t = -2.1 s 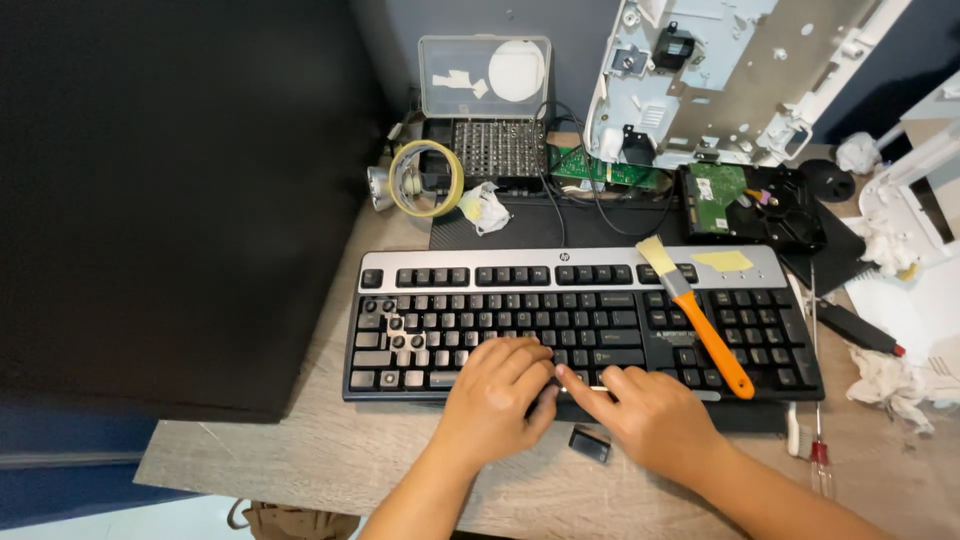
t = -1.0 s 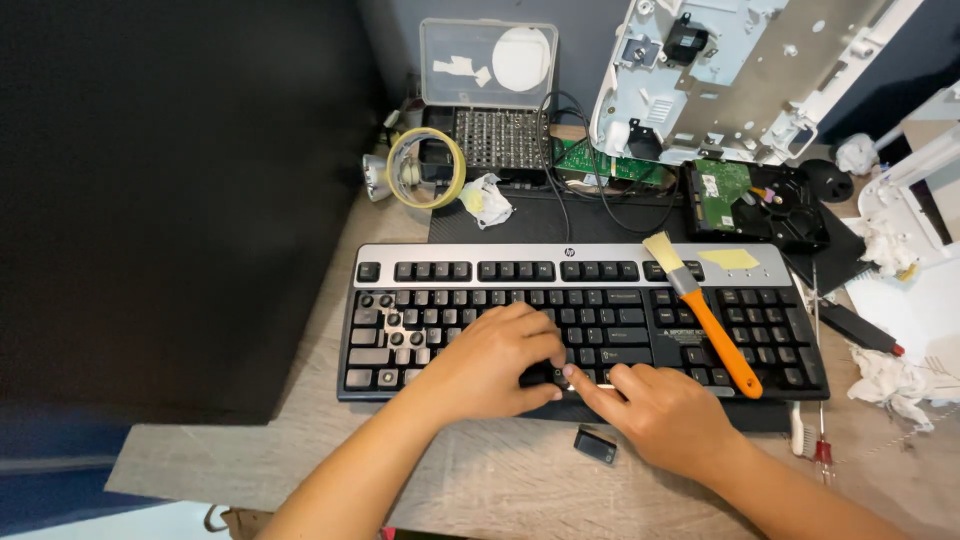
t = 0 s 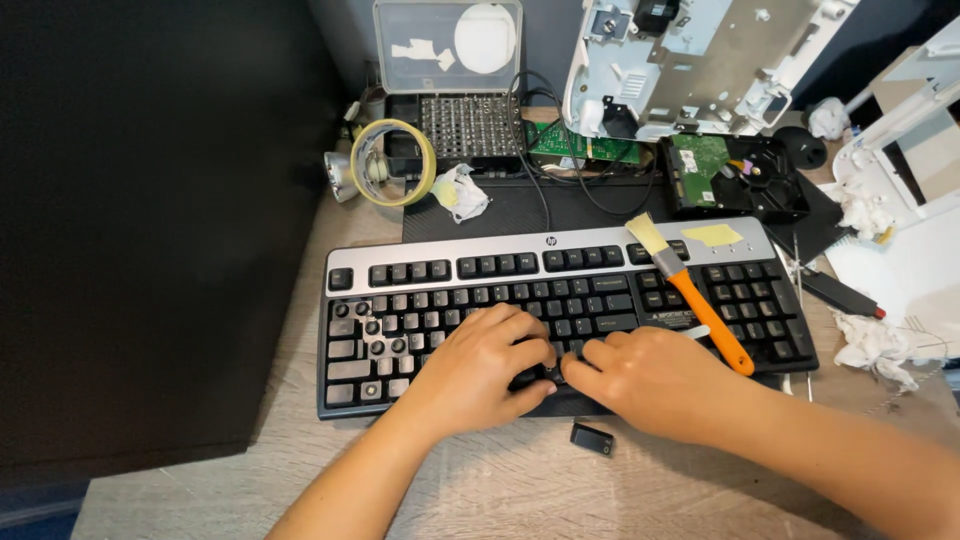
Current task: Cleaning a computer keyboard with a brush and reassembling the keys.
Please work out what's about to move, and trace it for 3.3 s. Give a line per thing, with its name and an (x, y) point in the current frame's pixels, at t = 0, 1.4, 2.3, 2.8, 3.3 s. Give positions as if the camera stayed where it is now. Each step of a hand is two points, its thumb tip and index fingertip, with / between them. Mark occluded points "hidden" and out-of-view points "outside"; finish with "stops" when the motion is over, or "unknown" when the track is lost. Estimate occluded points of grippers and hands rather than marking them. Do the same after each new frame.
right hand: (602, 375)/(588, 371) (624, 370)/(608, 370) (612, 378)/(587, 360) (604, 379)/(562, 367) (596, 382)/(560, 366)

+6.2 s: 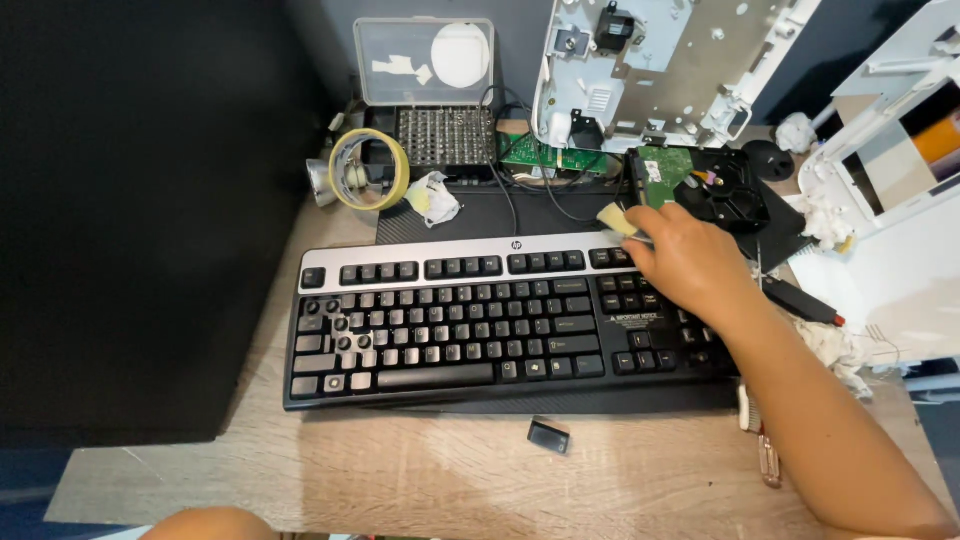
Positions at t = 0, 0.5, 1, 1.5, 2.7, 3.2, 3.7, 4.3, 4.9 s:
orange-handled paintbrush: (669, 261) (662, 241) stops
right hand: (632, 249)/(629, 222) (630, 231)/(625, 214) (629, 254)/(609, 249) (600, 253)/(595, 254) (617, 265)/(584, 250) (611, 267)/(581, 248) (602, 255)/(589, 250) (621, 258)/(598, 252) (601, 243)/(599, 249)

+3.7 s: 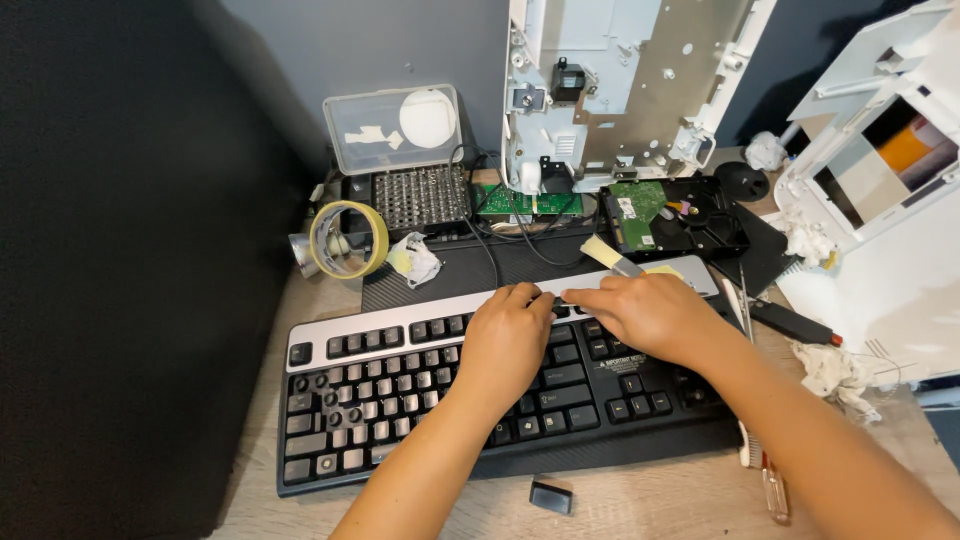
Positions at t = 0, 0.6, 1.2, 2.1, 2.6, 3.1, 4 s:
thin metal pry tool: hidden (646, 304) (629, 287) (639, 306) hidden hidden hidden

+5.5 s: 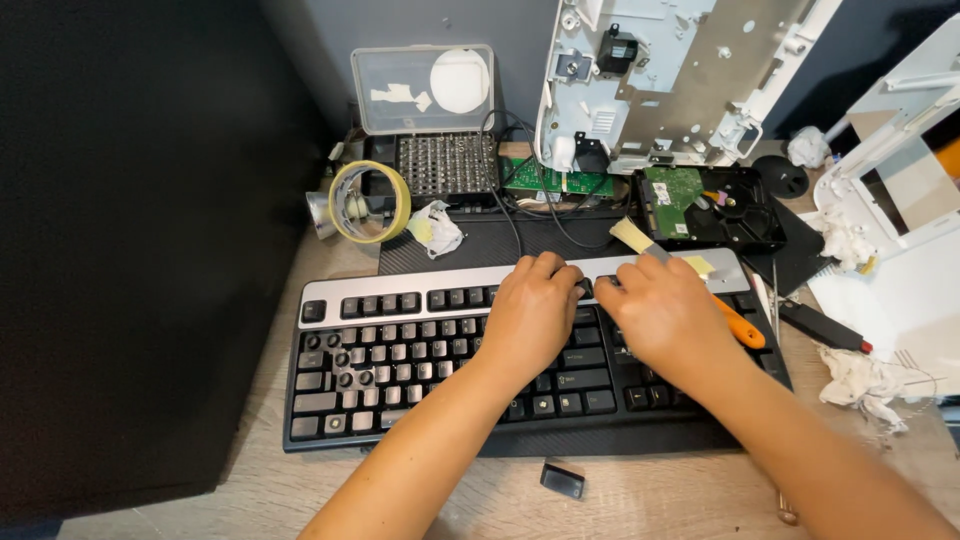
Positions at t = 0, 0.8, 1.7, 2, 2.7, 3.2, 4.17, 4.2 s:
orange-handled paintbrush: (690, 283) (690, 283) (690, 283) (690, 283) (690, 283) (690, 283) (700, 262) (699, 260)
thin metal pry tool: hidden (668, 294) (671, 292) (667, 289) (638, 321) (615, 346) stops
small square black keycap: hidden hidden hidden hidden (558, 258) (535, 259) (540, 265) (540, 266)
left hand: (574, 291)/(575, 283) (581, 294)/(584, 281) (583, 292)/(583, 280) (580, 282)/(580, 280) (545, 251)/(566, 247) (524, 258)/(539, 241) (533, 271)/(541, 246) (534, 273)/(541, 248)
right hand: (616, 293)/(609, 290) (615, 292)/(609, 285) (617, 293)/(613, 282) (618, 293)/(611, 286) (610, 285)/(594, 279) (606, 302)/(603, 288) (693, 239)/(643, 249) (688, 242)/(644, 245)

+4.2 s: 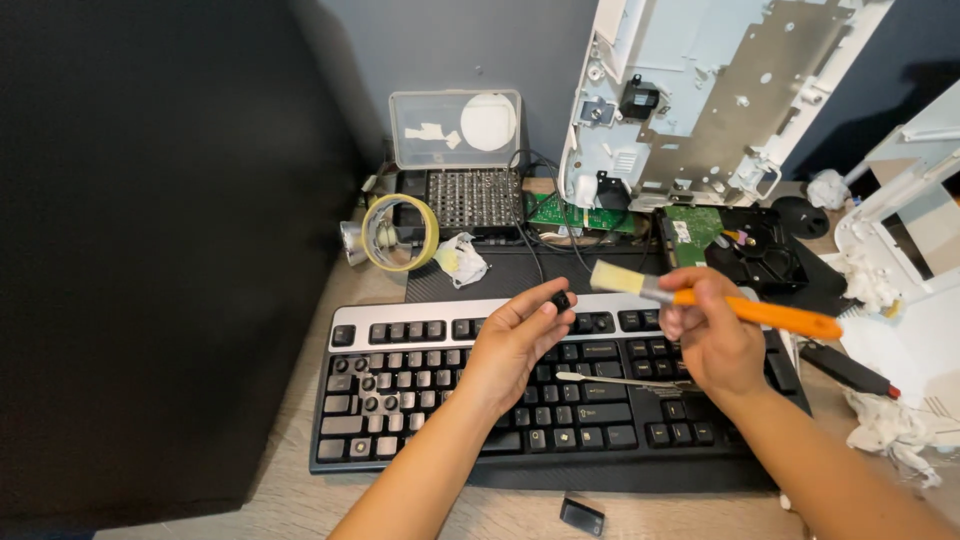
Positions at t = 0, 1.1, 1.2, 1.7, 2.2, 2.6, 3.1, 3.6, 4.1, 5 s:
orange-handled paintbrush: (718, 301) (666, 367) (670, 365) (680, 359) (668, 357) (662, 375) (672, 371) (669, 374) (678, 357) (662, 370)
right hand: (707, 284)/(664, 285) (639, 350)/(624, 334) (634, 348)/(619, 336) (649, 343)/(635, 323) (639, 344)/(627, 321) (635, 364)/(624, 343) (643, 354)/(629, 336) (642, 361)/(629, 337) (651, 340)/(637, 318) (632, 358)/(620, 342)

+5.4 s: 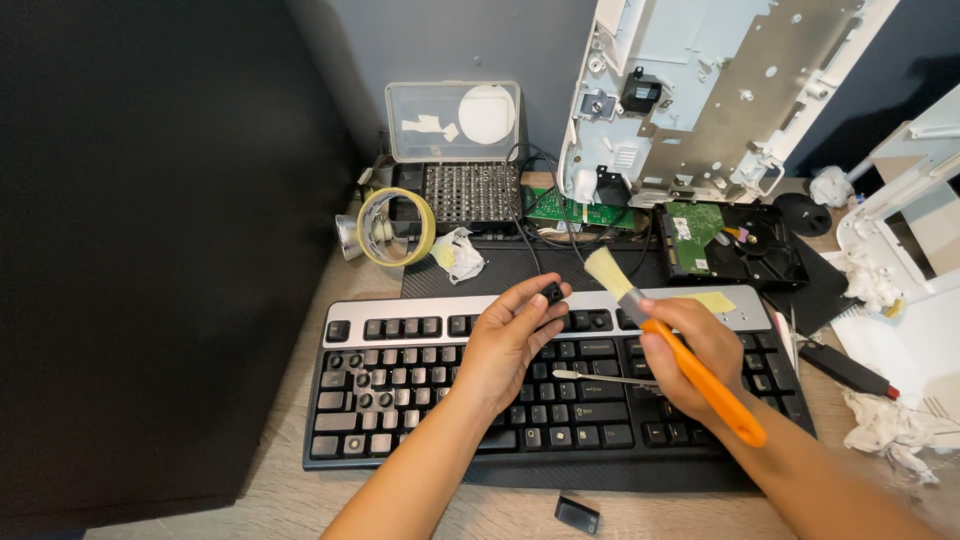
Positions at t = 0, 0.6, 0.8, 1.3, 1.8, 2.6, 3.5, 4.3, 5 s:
orange-handled paintbrush: (674, 347) (660, 359) (655, 347) (717, 294) (720, 295) (712, 299) (710, 303) (696, 296) (664, 316)
small square black keycap: (552, 293) (558, 298) (559, 299) (590, 314) (609, 301) (593, 318) hidden hidden hidden
left hand: (546, 299)/(556, 278) (552, 302)/(560, 281) (552, 303)/(560, 281) (594, 326)/(597, 296) (606, 306)/(609, 286) (600, 322)/(607, 313) (597, 327)/(600, 328) (584, 307)/(591, 305) (541, 279)/(572, 264)
right hand: (643, 342)/(638, 316) (631, 356)/(622, 324) (634, 343)/(632, 314) (708, 271)/(694, 251) (706, 270)/(686, 251) (695, 273)/(673, 257) (693, 276)/(673, 260) (670, 282)/(669, 255) (630, 375)/(636, 365)

